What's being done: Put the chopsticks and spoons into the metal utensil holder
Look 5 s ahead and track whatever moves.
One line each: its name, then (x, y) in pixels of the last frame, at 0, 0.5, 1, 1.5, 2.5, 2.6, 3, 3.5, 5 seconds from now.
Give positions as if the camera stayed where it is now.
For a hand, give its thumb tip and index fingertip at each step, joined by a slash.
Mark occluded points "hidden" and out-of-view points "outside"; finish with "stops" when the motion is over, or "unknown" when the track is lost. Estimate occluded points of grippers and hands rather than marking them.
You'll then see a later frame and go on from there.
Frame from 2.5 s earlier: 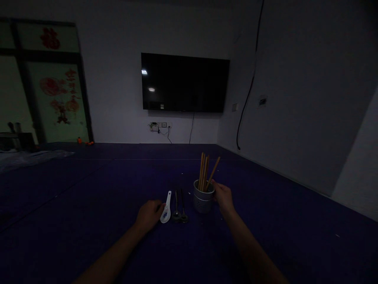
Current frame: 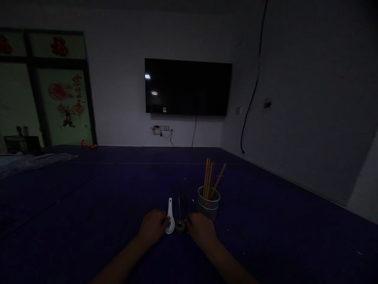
white ceramic soup spoon: (170, 217) (167, 211) (179, 214) (185, 209) (215, 192) (225, 191) (227, 194) (222, 195) (217, 194)
left hand: (169, 217)/(165, 226) (164, 211)/(162, 220) (174, 215)/(170, 222) (170, 215)/(173, 215) (177, 215)/(177, 217) (176, 215)/(176, 219) (174, 217)/(172, 224) (175, 218)/(173, 225) (175, 220)/(173, 228)
right hand: (187, 220)/(188, 224) (183, 222)/(183, 227) (182, 203)/(181, 207) (194, 194)/(190, 204) (228, 189)/(220, 190) (238, 189)/(230, 190) (242, 187)/(233, 190) (233, 186)/(226, 191) (216, 189)/(215, 187)

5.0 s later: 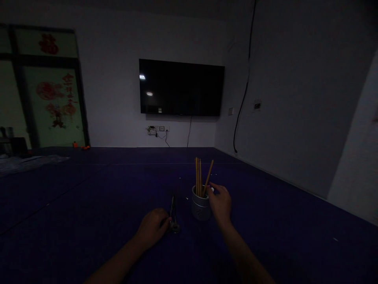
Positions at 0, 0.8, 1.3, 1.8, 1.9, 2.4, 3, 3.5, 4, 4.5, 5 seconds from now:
metal spoon: (171, 215) (171, 215) (171, 215) (171, 215) (171, 214) (171, 214) (170, 214) (164, 213) stops
left hand: (170, 218)/(168, 226) (170, 219)/(168, 227) (170, 218)/(169, 226) (169, 219)/(165, 227) (169, 219)/(165, 227) (168, 221)/(163, 229) (168, 216)/(164, 226) (165, 216)/(161, 225) stops
right hand: (209, 186)/(208, 184) (205, 183)/(208, 183) (190, 201)/(187, 197) (174, 220)/(180, 228) (175, 222)/(181, 228) (172, 223)/(180, 229) (171, 224)/(177, 230) (169, 224)/(174, 230) (169, 223)/(175, 230) (165, 225)/(165, 219) (164, 228)/(162, 223)

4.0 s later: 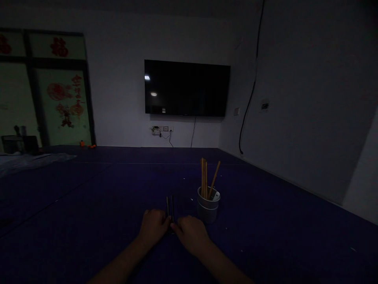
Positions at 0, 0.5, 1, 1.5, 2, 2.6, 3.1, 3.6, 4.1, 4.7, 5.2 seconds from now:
left hand: (169, 217)/(165, 225) (168, 218)/(165, 226) (168, 218)/(164, 226) (168, 218)/(164, 226) (169, 216)/(166, 220) (170, 216)/(167, 219) (169, 216)/(167, 218) (169, 216)/(167, 214) (170, 216)/(169, 216) stops
right hand: (174, 224)/(179, 231) (169, 226)/(170, 219) (168, 229)/(166, 224) (170, 230)/(167, 221) (170, 231)/(168, 222) (170, 231)/(167, 229) (170, 231)/(166, 231) (171, 231)/(166, 232) (170, 230)/(167, 231) (171, 232)/(168, 234) (170, 233)/(168, 236)

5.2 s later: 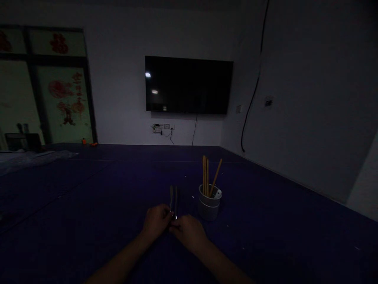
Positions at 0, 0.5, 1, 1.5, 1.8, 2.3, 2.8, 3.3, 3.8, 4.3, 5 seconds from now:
right hand: (172, 230)/(170, 233) (173, 230)/(169, 229) (172, 230)/(169, 228) (172, 229)/(170, 229) (172, 229)/(169, 226) (172, 228)/(168, 224) (171, 227)/(169, 227) (171, 227)/(170, 229) (171, 227)/(169, 228) (172, 222)/(169, 221) (176, 215)/(175, 219)

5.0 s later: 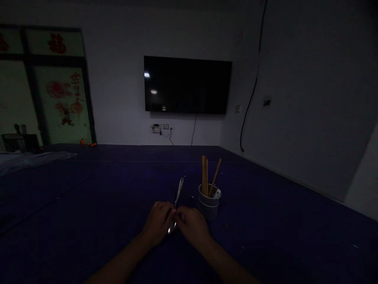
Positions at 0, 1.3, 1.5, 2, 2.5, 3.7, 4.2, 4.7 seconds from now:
metal spoon: (176, 204) (178, 203) (176, 203) (173, 204) (174, 205) (233, 179) (214, 184) (213, 187)
left hand: (175, 210)/(174, 217) (174, 211)/(173, 220) (174, 213)/(175, 221) (175, 217)/(178, 221) (174, 216)/(176, 220) (182, 225)/(182, 215) (182, 224)/(181, 221) unknown
right hand: (176, 215)/(174, 219) (175, 210)/(175, 214) (174, 211)/(174, 215) (175, 213)/(173, 213) (175, 209)/(172, 211) (231, 179)/(227, 184) (213, 183)/(212, 187) (209, 188)/(211, 191)

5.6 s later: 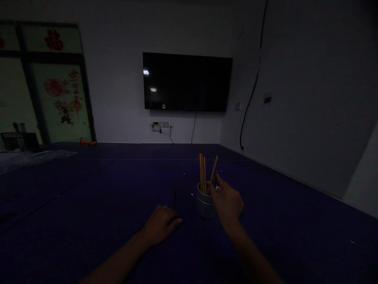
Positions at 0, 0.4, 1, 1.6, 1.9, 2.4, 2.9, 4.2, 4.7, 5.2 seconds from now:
metal spoon: (175, 207) (175, 207) (175, 207) (175, 205) (175, 205) (176, 205) (175, 205) (179, 202) (183, 195) (232, 189)
left hand: (182, 221)/(180, 223) (183, 221)/(178, 225) (181, 222)/(177, 225) (178, 222)/(176, 224) (177, 222)/(176, 224) (178, 222)/(176, 225) (178, 222)/(176, 224) (181, 233)/(175, 220) (177, 219)/(175, 218) (177, 213)/(172, 220)
right hand: (210, 182)/(216, 176) (207, 185)/(208, 177) (180, 204)/(176, 203) (173, 211)/(174, 220) (173, 211)/(175, 221) (175, 210)/(176, 220) (175, 210)/(176, 218) (179, 207)/(176, 211) (177, 199)/(179, 209) (221, 185)/(214, 187)

